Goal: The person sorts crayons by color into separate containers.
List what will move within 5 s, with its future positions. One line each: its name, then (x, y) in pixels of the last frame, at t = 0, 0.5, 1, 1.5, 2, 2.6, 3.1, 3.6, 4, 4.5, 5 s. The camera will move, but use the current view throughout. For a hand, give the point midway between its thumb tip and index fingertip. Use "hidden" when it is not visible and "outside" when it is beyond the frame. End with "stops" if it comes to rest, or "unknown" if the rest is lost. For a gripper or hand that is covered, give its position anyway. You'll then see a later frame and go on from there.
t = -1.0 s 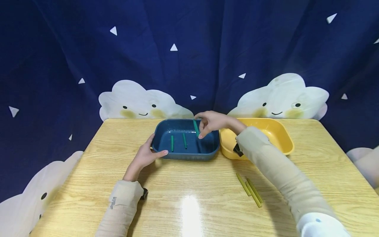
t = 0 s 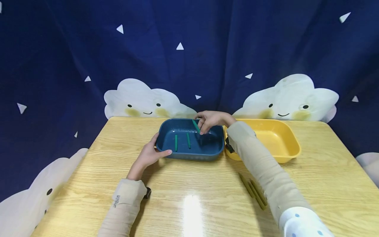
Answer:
green crayon: (196, 126) (194, 125) (192, 125) (187, 128) (181, 142) stops
right hand: (198, 126) (196, 124) (193, 125) (189, 128) (189, 129) (187, 121) (194, 124) (204, 129) (223, 130) (251, 132) (282, 138)

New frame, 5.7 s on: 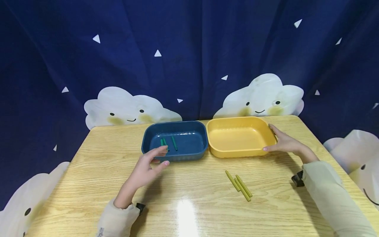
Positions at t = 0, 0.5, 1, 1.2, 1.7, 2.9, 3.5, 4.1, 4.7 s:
yellow crayon: (232, 180) (232, 180) (232, 180) (232, 180) (232, 180) (242, 168) (251, 138) (253, 122) (252, 124)
left hand: (170, 154) (198, 162) (218, 164) (225, 165) (233, 171) (235, 165) (244, 137) (247, 121) (246, 121)

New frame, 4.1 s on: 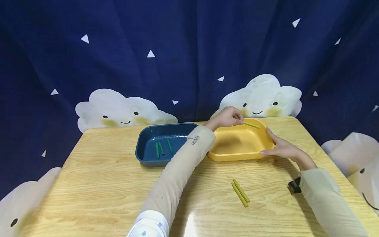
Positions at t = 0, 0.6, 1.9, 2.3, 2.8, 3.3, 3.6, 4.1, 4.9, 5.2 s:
yellow crayon: (250, 124) (249, 126) (233, 141) stops
yellow crayon: (239, 194) (239, 194) (239, 194) (239, 194) (239, 194) (239, 194) (239, 194) (239, 194) (241, 201) (233, 201)
left hand: (244, 123) (243, 124) (251, 128) (251, 137) (248, 156) (242, 178) (237, 183) (231, 186) (233, 188) (234, 183)

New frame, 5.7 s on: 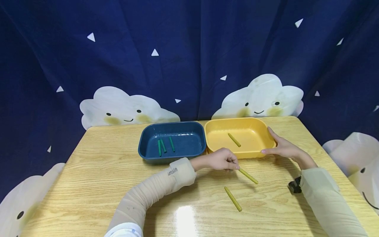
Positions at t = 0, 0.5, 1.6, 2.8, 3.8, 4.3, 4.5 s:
yellow crayon: (248, 176) (251, 162) (251, 127) (253, 114) (244, 136) (240, 139) (240, 139)
left hand: (239, 170) (242, 155) (242, 123) (246, 113) (241, 131) (251, 119) (254, 119)

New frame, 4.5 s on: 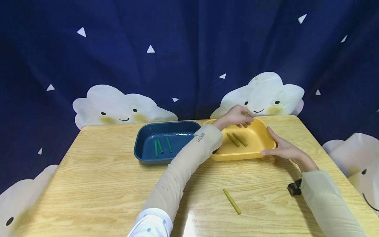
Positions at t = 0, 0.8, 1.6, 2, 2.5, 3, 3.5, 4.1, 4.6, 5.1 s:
yellow crayon: (232, 201) (232, 201) (232, 201) (232, 201) (232, 201) (233, 201) (237, 197) (243, 183) (246, 168) (248, 151)
left hand: (255, 119) (248, 138) (234, 175) (231, 189) (228, 192) (225, 192) (229, 187) (234, 175) (237, 161) (237, 145)

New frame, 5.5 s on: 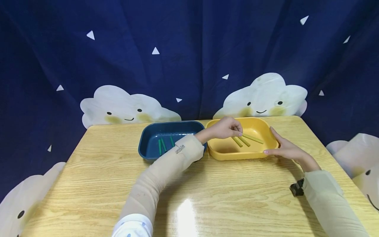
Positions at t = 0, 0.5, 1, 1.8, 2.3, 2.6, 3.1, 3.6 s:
yellow crayon: (252, 139) (259, 125) (262, 117) (257, 118) (247, 136) (246, 133) stops
left hand: (243, 135) (249, 122) (253, 116) (249, 117) (241, 132) (245, 129) (250, 125) (245, 137)

